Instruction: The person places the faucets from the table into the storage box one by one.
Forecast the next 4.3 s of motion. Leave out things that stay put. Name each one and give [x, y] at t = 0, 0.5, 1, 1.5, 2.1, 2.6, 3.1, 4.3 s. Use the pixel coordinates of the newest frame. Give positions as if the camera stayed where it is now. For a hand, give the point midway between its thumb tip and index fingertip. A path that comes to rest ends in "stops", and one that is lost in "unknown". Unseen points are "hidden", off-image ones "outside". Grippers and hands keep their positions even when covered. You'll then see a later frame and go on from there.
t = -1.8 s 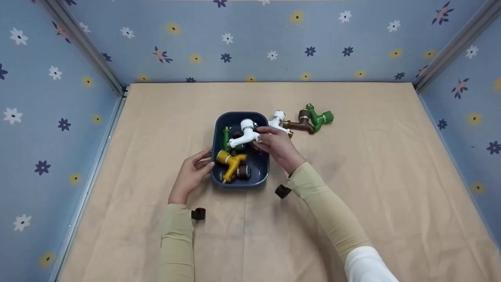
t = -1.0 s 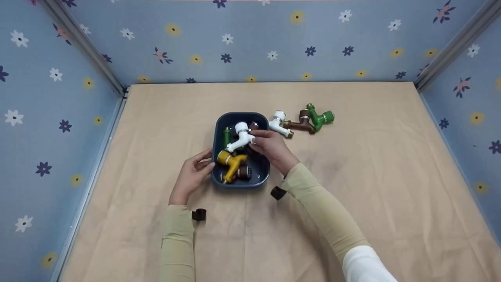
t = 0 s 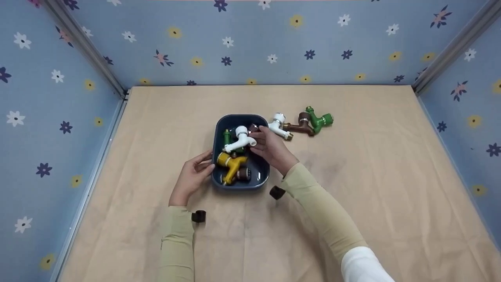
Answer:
right hand: [250, 128] [256, 126] [260, 124] [265, 125] [281, 121] [289, 122] [297, 124] [324, 131]

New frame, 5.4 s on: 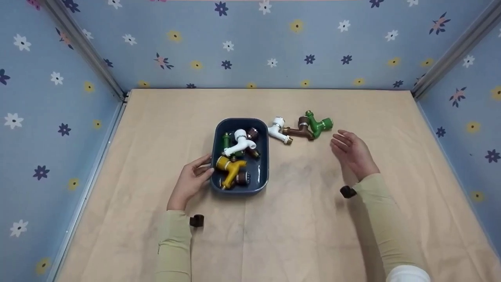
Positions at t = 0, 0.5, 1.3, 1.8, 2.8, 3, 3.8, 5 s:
green faucet: [317, 125] [317, 125] [317, 125] [317, 126] [318, 130] [318, 131] [320, 136] [327, 142]
right hand: [336, 129] [337, 122] [331, 116] [330, 115] [325, 120] [325, 122] [328, 127] [336, 134]

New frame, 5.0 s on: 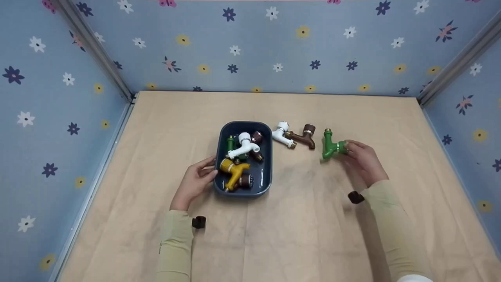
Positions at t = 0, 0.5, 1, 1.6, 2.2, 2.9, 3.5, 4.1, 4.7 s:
green faucet: [331, 147] [326, 143] [320, 142] [312, 142] [303, 143] [286, 142] [274, 145] [264, 153] [259, 158]
right hand: [340, 139] [334, 137] [327, 135] [319, 135] [311, 135] [294, 133] [280, 135] [271, 143] [265, 146]

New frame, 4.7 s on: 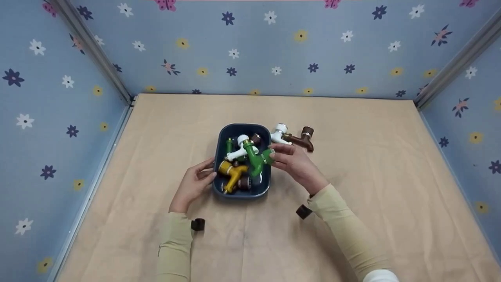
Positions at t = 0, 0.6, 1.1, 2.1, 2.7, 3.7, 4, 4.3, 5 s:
green faucet: [258, 160] [253, 163] [250, 168] [246, 175] [243, 178] [240, 182] [241, 184] stops
right hand: [263, 148] [259, 151] [255, 154] [248, 160] [245, 161] [240, 164] [241, 160] [243, 158] [250, 154]

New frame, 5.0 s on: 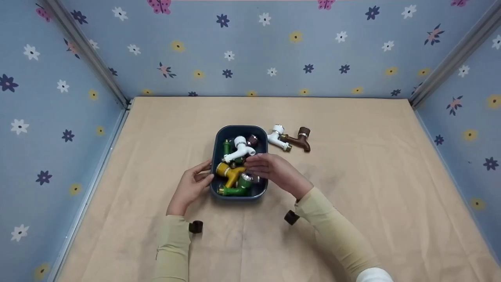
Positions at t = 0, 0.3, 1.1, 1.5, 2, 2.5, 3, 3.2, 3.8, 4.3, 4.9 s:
right hand: [247, 155] [254, 151] [279, 145] [294, 143] [307, 145] [313, 143] [315, 140] [315, 139] [318, 137] [317, 133] [314, 129]

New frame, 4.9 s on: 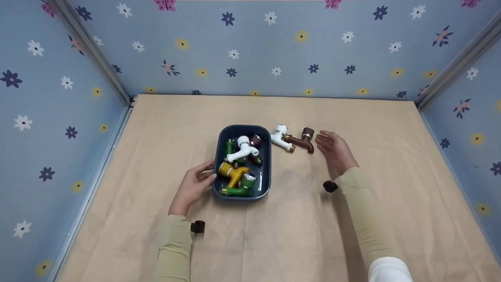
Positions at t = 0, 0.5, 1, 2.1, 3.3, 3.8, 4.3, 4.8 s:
brown faucet: [304, 142] [304, 142] [302, 143] [301, 149] [299, 151] [299, 152] [299, 154] [304, 157]
right hand: [318, 130] [314, 126] [313, 125] [311, 132] [307, 139] [307, 142] [307, 146] [312, 150]

